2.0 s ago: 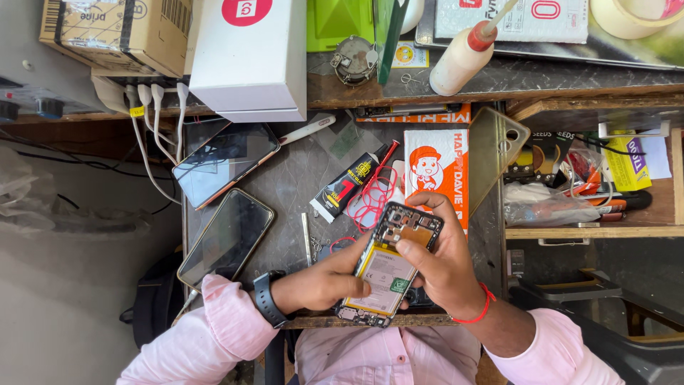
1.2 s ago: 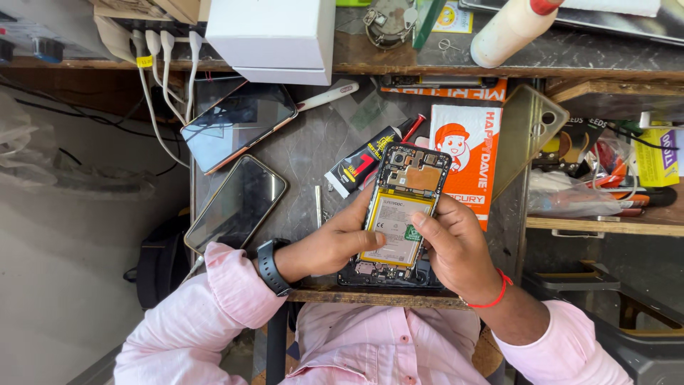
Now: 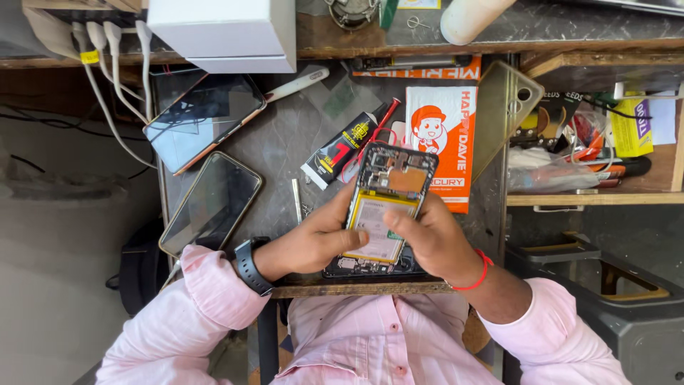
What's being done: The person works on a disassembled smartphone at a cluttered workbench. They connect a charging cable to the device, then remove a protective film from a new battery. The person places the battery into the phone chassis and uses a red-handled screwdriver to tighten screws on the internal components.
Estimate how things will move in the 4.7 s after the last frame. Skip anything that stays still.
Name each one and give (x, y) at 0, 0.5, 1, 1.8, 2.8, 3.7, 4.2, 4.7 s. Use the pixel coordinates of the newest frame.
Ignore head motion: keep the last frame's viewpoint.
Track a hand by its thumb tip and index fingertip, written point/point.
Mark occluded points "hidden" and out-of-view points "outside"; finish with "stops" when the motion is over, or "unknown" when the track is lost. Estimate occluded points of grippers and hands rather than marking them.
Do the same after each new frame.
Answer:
opened smartphone with yellow-edged battery: (385, 209) (494, 163) (503, 160) (477, 170) (406, 219) (399, 231) (387, 231) (385, 229)
blue phone mid-frame: (376, 267) (376, 267) (376, 267) (388, 200) (393, 226) (396, 232) (385, 232) (384, 229)
left hand: (365, 239)/(377, 172) (365, 240)/(365, 218) (361, 249)/(351, 243) (326, 218)/(315, 206) (344, 242)/(353, 234) (344, 236)/(356, 223) (336, 194)/(347, 172) (333, 185)/(347, 177)
right hand: (397, 212)/(377, 195) (501, 167)/(492, 142) (520, 165)/(511, 140) (484, 180)/(475, 137) (430, 188)/(392, 191) (421, 195)/(378, 193) (412, 197)/(370, 198) (408, 196)/(374, 199)

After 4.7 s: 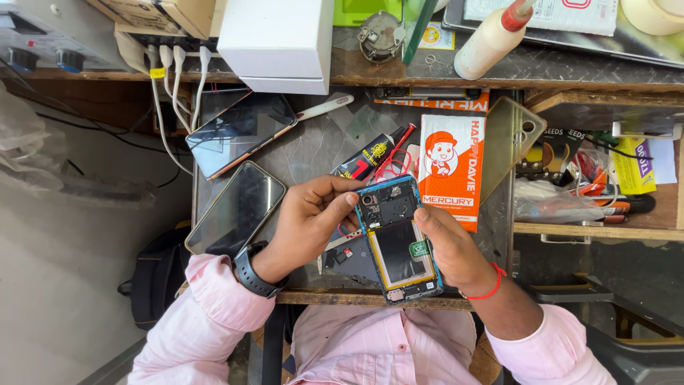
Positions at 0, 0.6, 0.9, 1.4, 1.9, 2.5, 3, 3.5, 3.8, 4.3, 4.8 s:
opened smartphone with yellow-edged battery: (399, 241) (396, 244) (397, 242) (399, 249) (390, 245) (382, 237) (385, 236) (387, 239) (392, 236) (381, 267) (371, 238)
blue phone mid-frame: (399, 240) (396, 243) (397, 241) (400, 248) (390, 246) (383, 242) (386, 241) (388, 243) (393, 238) (381, 268) (371, 238)
left hand: (352, 196)/(365, 190) (353, 196)/(368, 193) (356, 200)/(369, 189) (372, 217)/(382, 201) (367, 216)/(371, 206) (363, 199)/(367, 202) (365, 203)/(371, 200) (367, 215)/(376, 201) (371, 227)/(379, 213) (359, 210)/(367, 215) (341, 187)/(356, 186)
right hand: (422, 210)/(387, 213) (422, 210)/(388, 217) (420, 211)/(386, 214) (426, 202)/(405, 202) (427, 206)/(399, 215) (421, 215)/(392, 221) (423, 210)/(396, 214) (427, 201)/(404, 203) (434, 196)/(411, 194) (390, 228)/(372, 227) (388, 246)/(370, 228)

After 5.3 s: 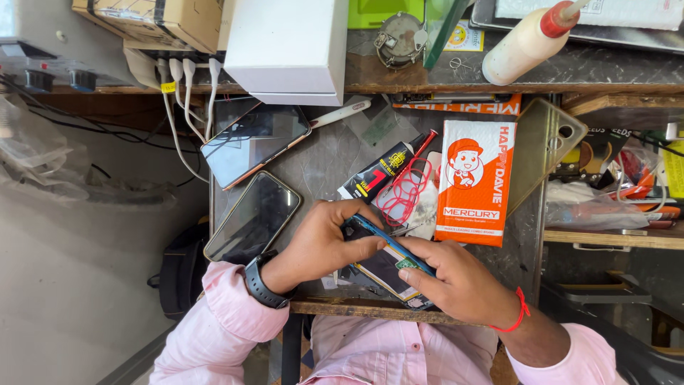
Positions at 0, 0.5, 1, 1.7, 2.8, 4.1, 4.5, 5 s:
opened smartphone with yellow-edged battery: (387, 262) (388, 223) (392, 236) (387, 254) (369, 286) (376, 256) (393, 245) (490, 226)
blue phone mid-frame: (389, 260) (388, 220) (392, 233) (387, 254) (369, 286) (376, 256) (393, 245) (490, 226)
left hand: (377, 244)/(376, 234) (358, 210)/(354, 207) (361, 224)/(369, 220) (375, 237)/(374, 244) (374, 227)/(380, 239) (348, 207)/(357, 215) (344, 197)/(362, 203) (404, 206)/(402, 197)
right hand: (403, 274)/(385, 248) (449, 229)/(427, 218) (453, 230)/(430, 223) (442, 231)/(420, 221) (417, 244)/(396, 249) (395, 276)/(375, 250) (414, 264)/(396, 240) (494, 229)/(485, 189)

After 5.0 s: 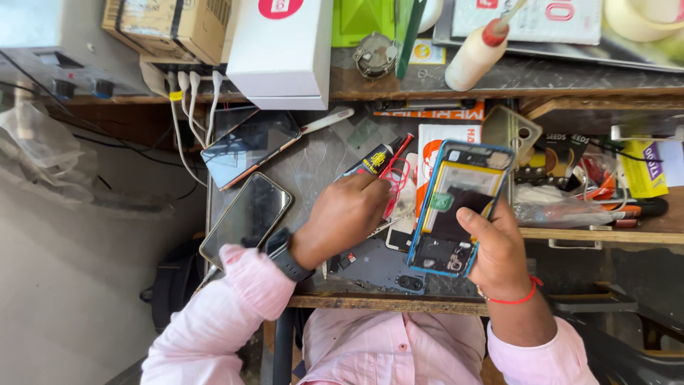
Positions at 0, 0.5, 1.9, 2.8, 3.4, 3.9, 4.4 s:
opened smartphone with yellow-edged battery: (460, 209) (437, 247) (428, 251) (422, 255) stops
blue phone mid-frame: (460, 209) (437, 250) (428, 253) (421, 257) stops
red-handled screwdriver: (395, 157) hidden (399, 207) hidden hidden (404, 197) hidden
left hand: (385, 198)/(382, 190) (383, 137)/(381, 137) (411, 210)/(407, 194) (419, 229)/(440, 205) (424, 227)/(448, 196) (421, 220)/(444, 191) (413, 219)/(437, 197)
right hand: (462, 210)/(453, 177) (457, 228)/(434, 205) (470, 225)/(418, 212) (459, 230)/(410, 222) stops

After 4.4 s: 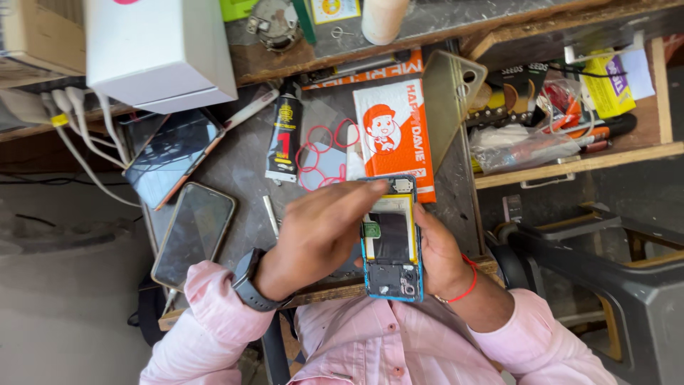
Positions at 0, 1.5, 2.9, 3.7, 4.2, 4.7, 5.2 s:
opened smartphone with yellow-edged battery: (391, 237) (407, 220) (407, 219) (415, 216) stops
blue phone mid-frame: (391, 240) (406, 222) (406, 221) (415, 218) stops
red-handled screwdriver: hidden (417, 287) (432, 280) (404, 302) (417, 299) (425, 293) (430, 286)
left hand: (361, 210)/(374, 184) (427, 307)/(446, 293) (433, 310)/(466, 297) (420, 303)/(425, 307) (429, 311)/(440, 306) (431, 320)/(455, 307) (432, 316)/(454, 303)
right hand: (422, 201)/(372, 204) (447, 191)/(392, 178) (447, 191)/(395, 179) (462, 186)/(405, 169) stops

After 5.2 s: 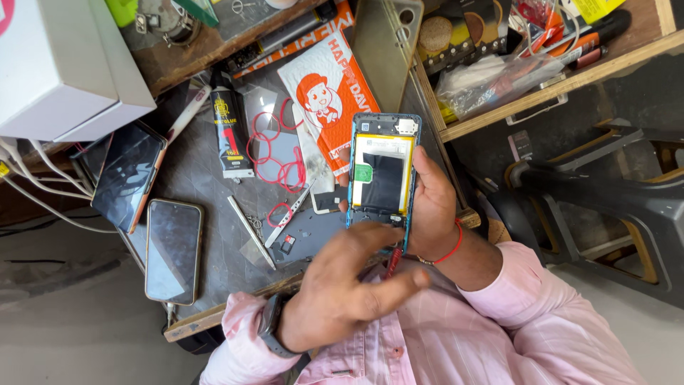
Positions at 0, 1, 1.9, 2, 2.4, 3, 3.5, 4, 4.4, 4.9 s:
red-handled screwdriver: (393, 260) (395, 268) (373, 278) (373, 279) (377, 283) (382, 289) (382, 292) (384, 289) (386, 284) (328, 259)
left hand: (403, 291)/(416, 275) (400, 284)/(425, 271) (385, 281)/(382, 275) (385, 279)/(380, 274) (377, 275)/(373, 273) (402, 306)/(412, 297) (399, 311)/(418, 300) (396, 308)/(418, 300) (401, 304)/(425, 299) (332, 257)/(306, 252)

